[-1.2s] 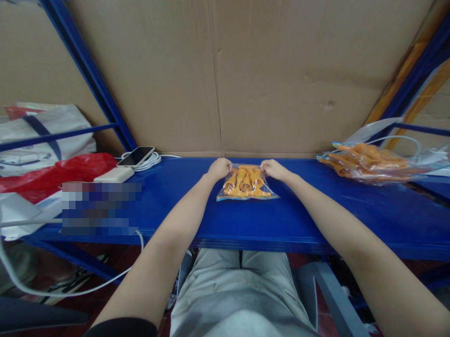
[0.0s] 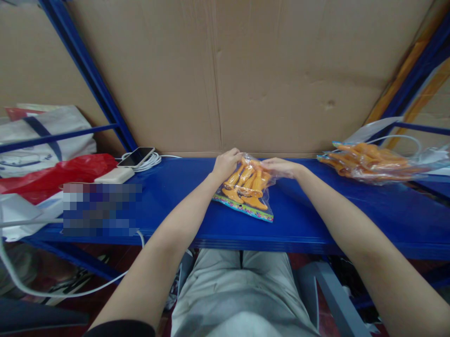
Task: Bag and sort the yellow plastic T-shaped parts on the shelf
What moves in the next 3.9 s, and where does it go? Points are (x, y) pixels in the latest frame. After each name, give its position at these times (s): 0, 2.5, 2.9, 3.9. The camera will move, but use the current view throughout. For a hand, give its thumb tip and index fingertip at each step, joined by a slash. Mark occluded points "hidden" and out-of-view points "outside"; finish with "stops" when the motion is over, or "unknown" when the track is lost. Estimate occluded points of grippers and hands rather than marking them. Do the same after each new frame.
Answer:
clear plastic bag with colorful header: (246, 186) (366, 152) (381, 151) (381, 151)
bunch of yellow T-shaped parts: (247, 184) (363, 154) (376, 151) (376, 151)
left hand: (235, 158)/(242, 160) (227, 162)/(232, 163) (216, 162)/(211, 152) (185, 164)/(173, 155)
right hand: (253, 166)/(255, 169) (375, 134)/(386, 133) (313, 148)/(314, 142) (289, 172)/(286, 165)

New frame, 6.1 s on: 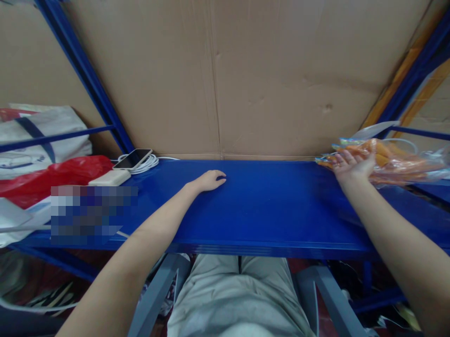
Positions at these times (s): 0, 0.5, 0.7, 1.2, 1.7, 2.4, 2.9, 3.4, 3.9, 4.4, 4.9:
clear plastic bag with colorful header: (383, 154) (385, 155) (385, 155) (382, 153) (370, 153) (296, 169) (275, 174) (272, 170) (272, 169) (264, 166) (264, 165)
bunch of yellow T-shaped parts: (376, 152) (376, 152) (377, 152) (374, 150) (367, 151) (290, 169) (273, 175) (271, 172) (270, 171) (263, 166) (263, 166)
right hand: (367, 152)/(354, 151) (375, 154)/(361, 151) (372, 156)/(360, 151) (361, 154)/(357, 149) (346, 150)/(333, 149) (302, 158)/(305, 170) (291, 171)/(288, 173) (279, 187)/(279, 161) (277, 182)/(267, 171) (265, 174)/(267, 177) (268, 171)/(266, 174)

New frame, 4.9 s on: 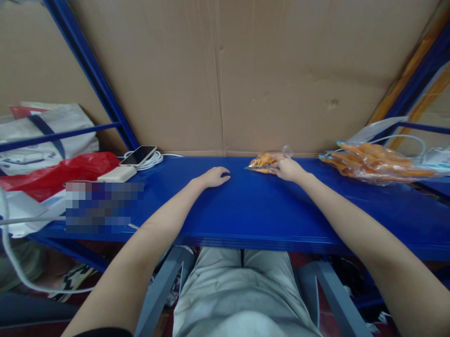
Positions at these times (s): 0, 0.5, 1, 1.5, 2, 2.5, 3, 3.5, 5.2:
clear plastic bag with colorful header: (267, 162) (270, 156) (263, 159) (268, 154) (267, 154) (266, 154) (268, 154) (272, 150) (291, 138)
bunch of yellow T-shaped parts: (266, 163) (270, 157) (266, 160) (267, 158) (268, 157) (267, 156) (267, 158) (275, 155) (280, 164)
left hand: (229, 177)/(230, 174) (235, 173)/(236, 163) (251, 163)/(256, 153) (259, 148)/(253, 158) (259, 149)/(260, 152) (251, 149)/(256, 152) (250, 154)/(256, 155) (260, 157)/(261, 152) (270, 151)/(268, 155)
right hand: (271, 167)/(269, 171) (283, 156)/(276, 155) (278, 155)/(270, 155) (274, 161)/(273, 157) (280, 150)/(279, 153) (284, 153)/(281, 155) (279, 152)/(281, 153) (290, 145)/(291, 147) unknown

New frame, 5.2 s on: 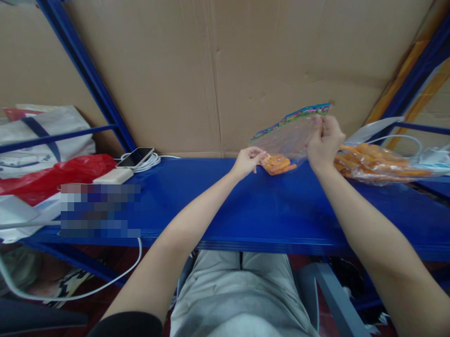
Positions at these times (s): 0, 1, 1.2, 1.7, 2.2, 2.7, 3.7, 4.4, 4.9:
clear plastic bag with colorful header: (288, 139) (271, 140) (261, 133) (248, 154) (262, 163) (268, 168) (291, 138) (289, 136) (292, 133)
left hand: (268, 152)/(265, 156) (240, 131)/(248, 130) (237, 129)/(242, 132) (228, 140)/(231, 140) (243, 141)/(252, 150) (248, 146)/(255, 160) (247, 139)/(259, 148) (273, 162)/(269, 167) (261, 158)/(262, 161)

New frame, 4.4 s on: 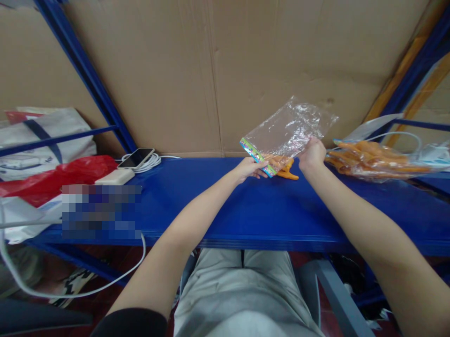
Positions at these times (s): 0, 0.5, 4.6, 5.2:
clear plastic bag with colorful header: (288, 135) (291, 131) (170, 157) (170, 158)
left hand: (273, 161)/(269, 165) (261, 157)/(262, 160) (181, 163)/(178, 163) (178, 159)/(179, 159)
right hand: (307, 135)/(306, 135) (310, 133)/(310, 131) (299, 142)/(295, 138) (365, 153)/(351, 147)

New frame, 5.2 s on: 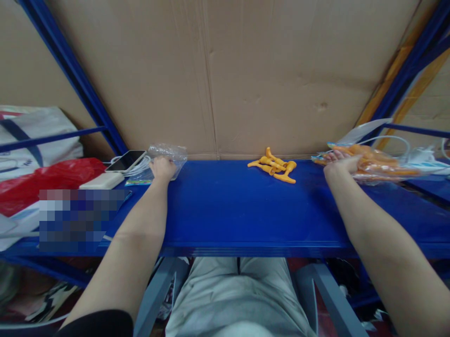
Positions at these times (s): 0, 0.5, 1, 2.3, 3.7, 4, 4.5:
clear bag of yellow T-shaped parts: (366, 158) (366, 157) hidden (251, 173) (243, 169) (243, 169) (253, 164)
left hand: (172, 162)/(173, 161) (172, 161)/(172, 159) (172, 160)/(170, 151) (176, 162)/(179, 159) (205, 169)/(209, 169) (219, 178)/(223, 171) (243, 178)/(245, 162)

